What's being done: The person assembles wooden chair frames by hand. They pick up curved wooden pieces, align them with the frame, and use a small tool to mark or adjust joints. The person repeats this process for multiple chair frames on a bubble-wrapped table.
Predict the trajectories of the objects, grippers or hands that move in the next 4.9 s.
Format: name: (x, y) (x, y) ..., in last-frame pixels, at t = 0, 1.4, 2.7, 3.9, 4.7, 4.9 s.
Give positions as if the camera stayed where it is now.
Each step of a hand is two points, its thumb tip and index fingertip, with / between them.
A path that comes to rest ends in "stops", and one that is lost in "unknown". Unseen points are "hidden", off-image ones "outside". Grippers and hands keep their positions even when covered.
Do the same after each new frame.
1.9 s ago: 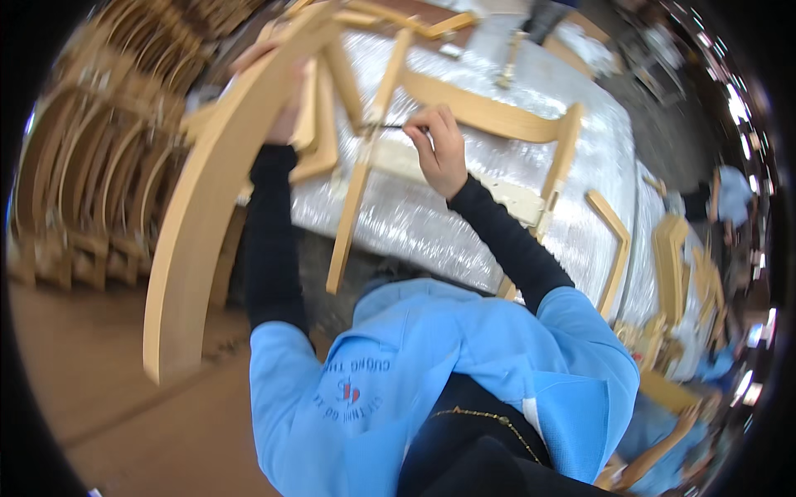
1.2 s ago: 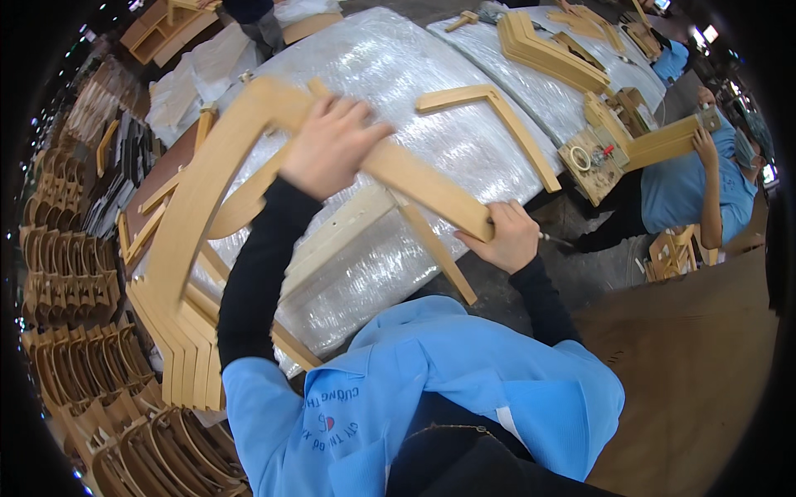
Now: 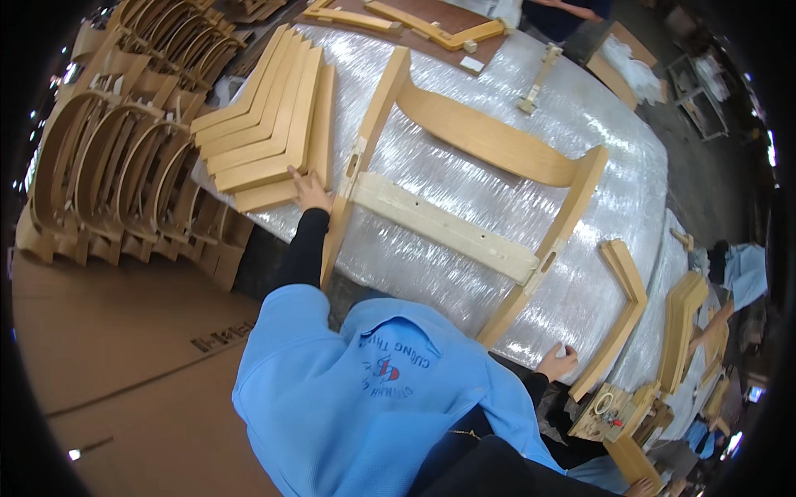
small dark knife-like tool: (562, 352) (588, 370) (590, 490) (584, 324) (571, 289) (574, 286)
curved L-shaped wooden piece: (320, 155) (324, 52) (630, 348) (601, 341) (584, 343) (592, 348)
left hand: (333, 191)/(309, 166) (193, 145)/(183, 95) (622, 312)/(669, 267) (604, 251)/(645, 208) (607, 259)/(641, 202) (607, 256)/(642, 201)
right hand: (561, 344)/(570, 347) (560, 340)/(600, 324) (597, 402)/(608, 428) (590, 356)/(589, 346) (570, 285)/(573, 284) (570, 282)/(573, 282)

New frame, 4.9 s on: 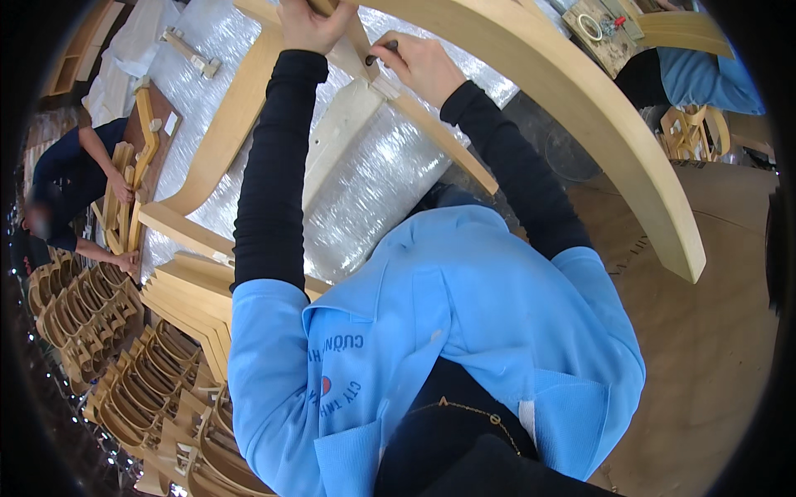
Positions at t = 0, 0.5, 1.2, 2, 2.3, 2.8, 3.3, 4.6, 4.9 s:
small dark knife-like tool: (383, 51) (577, 39) (637, 146) (532, 56) (507, 42) (436, 77) (411, 102) (337, 143) (334, 144)
curved L-shaped wooden piece: (491, 31) (434, 27) outside outside outside stops
curved L-shaped wooden piece: hidden hidden hidden (225, 283) (255, 278) (265, 265) (241, 282) (207, 384) (211, 387)
left hand: (347, 6)/outside outside outside (241, 279)/(230, 289) (279, 280)/(270, 294) (290, 262)/(276, 285) (261, 283)/(260, 294) (181, 360)/(184, 385) (184, 363)/(189, 389)
right hand: (374, 57)/(379, 51) (630, 52)/(620, 40) (564, 88)/(594, 83) (518, 10)/(537, 1) (497, 40)/(501, 33) (421, 77)/(416, 69) (393, 105)/(389, 100) (313, 152)/(306, 151) (312, 154)/(304, 154)

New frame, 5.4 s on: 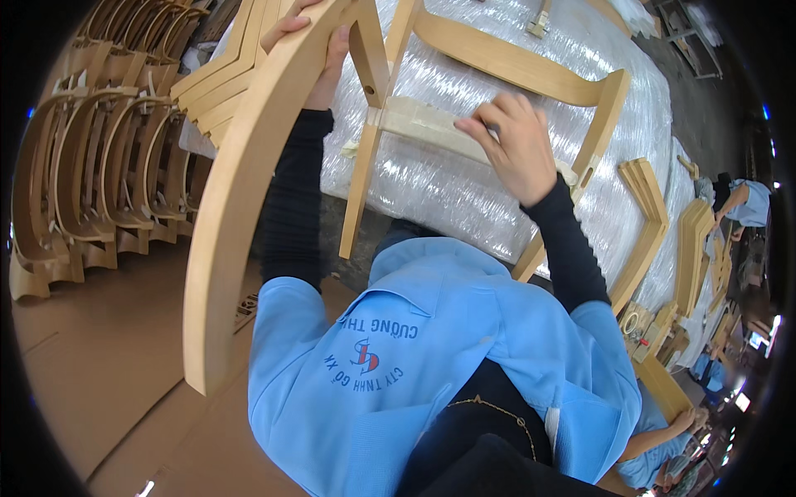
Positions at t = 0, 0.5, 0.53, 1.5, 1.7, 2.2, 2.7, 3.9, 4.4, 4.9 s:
small dark knife-like tool: (472, 124) (352, 76) (355, 78) hidden hidden hidden (624, 329) hidden (640, 199) (699, 288)
curved L-shaped wooden piece: (276, 93) (274, 129) (276, 131) (294, 130) (298, 73) outside (638, 100) (661, 209) stops
curved L-shaped wooden piece: hidden hidden hidden hidden hidden hidden hidden (299, 75) (239, 42) (618, 147)
left hand: (345, 30)/(303, 20) (365, 49)/(326, 11) (365, 50)/(326, 13) (370, 55)/(349, 27) (365, 24)/outside outside (652, 198)/(667, 216) (311, 101)/(286, 88) (210, 67)/(190, 73) (488, 144)/(575, 40)
right hand: (472, 118)/(479, 114) (343, 88)/(359, 80) (342, 90)/(357, 83) (360, 94)/(360, 85) (345, 81)/(344, 73) (647, 89)/(632, 70) (610, 270)/(629, 274) (617, 242)/(628, 244) (632, 188)/(642, 181) (622, 260)/(667, 224)

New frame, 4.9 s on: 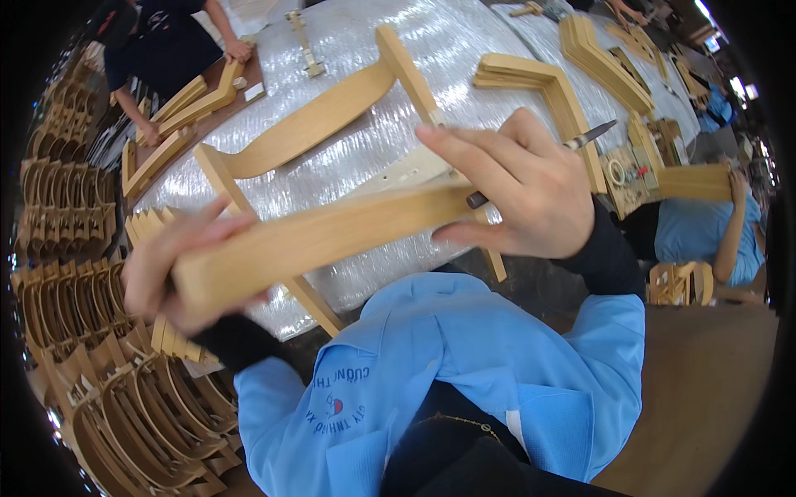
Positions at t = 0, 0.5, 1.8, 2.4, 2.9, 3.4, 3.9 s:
small dark knife-like tool: (566, 148) (615, 190) hidden (500, 129) (481, 134) (556, 212) (606, 284)
curved L-shaped wooden piece: (267, 255) (557, 122) (542, 113) (546, 122) (549, 125) (559, 122) (555, 98)
left hand: (261, 299)/(208, 214) (521, 121)/(544, 60) (473, 84)/(478, 28) (473, 82)/(477, 26) (481, 90)/(488, 32) (541, 86)/(545, 41) (563, 126)/(589, 93)
right hand: (458, 226)/(453, 157) (583, 189)/(604, 179) (612, 168)/(598, 179) (522, 118)/(513, 118) (481, 119)/(479, 128) (693, 235)/(674, 230) (573, 230)/(595, 232)

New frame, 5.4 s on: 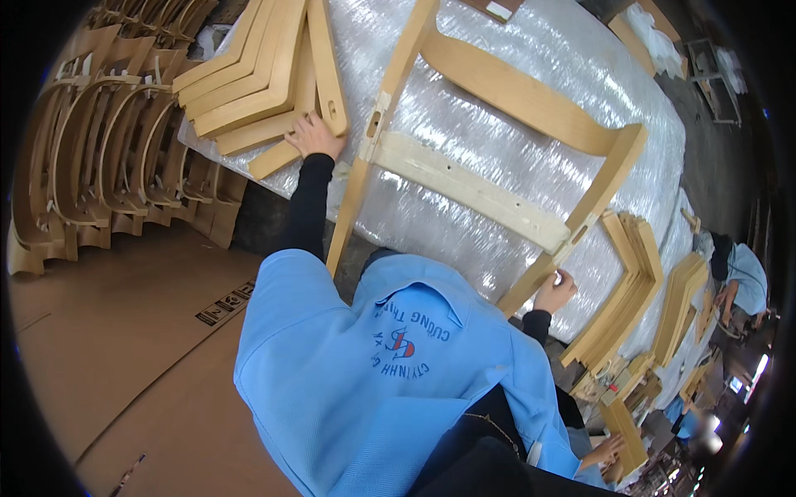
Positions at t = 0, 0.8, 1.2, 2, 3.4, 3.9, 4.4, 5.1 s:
small dark knife-like tool: (557, 280) (537, 257) (554, 257) (486, 238) (501, 221) (495, 222) (369, 147) (441, 200)
curved L-shaped wooden piece: (331, 99) (310, 78) (237, 94) (256, 121) (216, 106) (255, 109) (265, 174) (271, 203)
left hand: (338, 135)/(318, 116) (206, 154)/(181, 38) (263, 112)/(150, 129) (247, 178)/(186, 192) (189, 146)/(153, 153) (249, 153)/(190, 163) (295, 161)/(237, 166) (296, 193)/(239, 183)
right hand: (555, 277)/(562, 273) (505, 211)/(505, 206) (536, 218)/(529, 216) (481, 220)/(480, 214) (517, 210)/(505, 214) (521, 211)/(501, 217) (352, 142)/(369, 137) (336, 123)/(353, 119)

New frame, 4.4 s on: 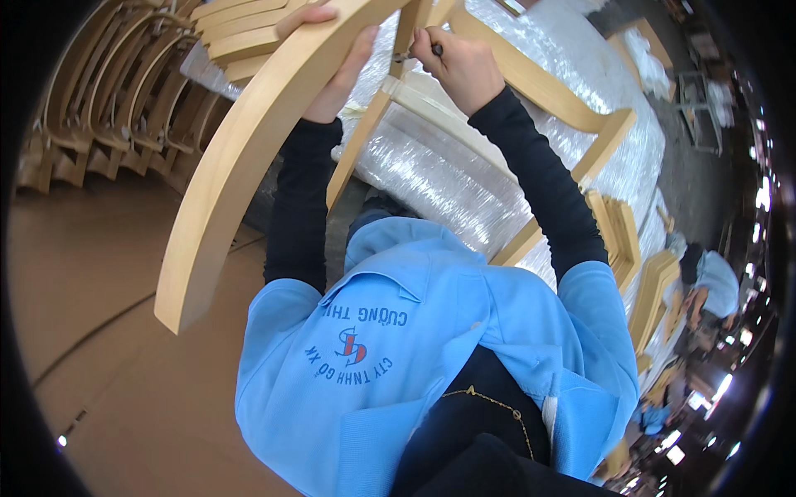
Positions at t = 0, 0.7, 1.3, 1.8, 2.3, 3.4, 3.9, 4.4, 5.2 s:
small dark knife-like tool: (425, 51) (488, 101) (535, 149) (573, 337) hidden hidden hidden (664, 282) hidden
curved L-shaped wooden piece: (298, 72) (290, 110) outside (607, 70) (623, 260) (612, 241) (612, 241) (612, 241) hidden
curved L-shaped wooden piece: hidden hidden hidden hidden hidden (315, 39) (321, 21) outside (644, 284)
right hand: (415, 41)/(424, 45) (373, 47)/(386, 51) (595, 103)/(562, 127) (556, 268)/(582, 273) (558, 321)/(561, 335) (536, 247)/(543, 246) (534, 245)/(538, 244) (624, 211)/(674, 212) (622, 311)/(622, 321)

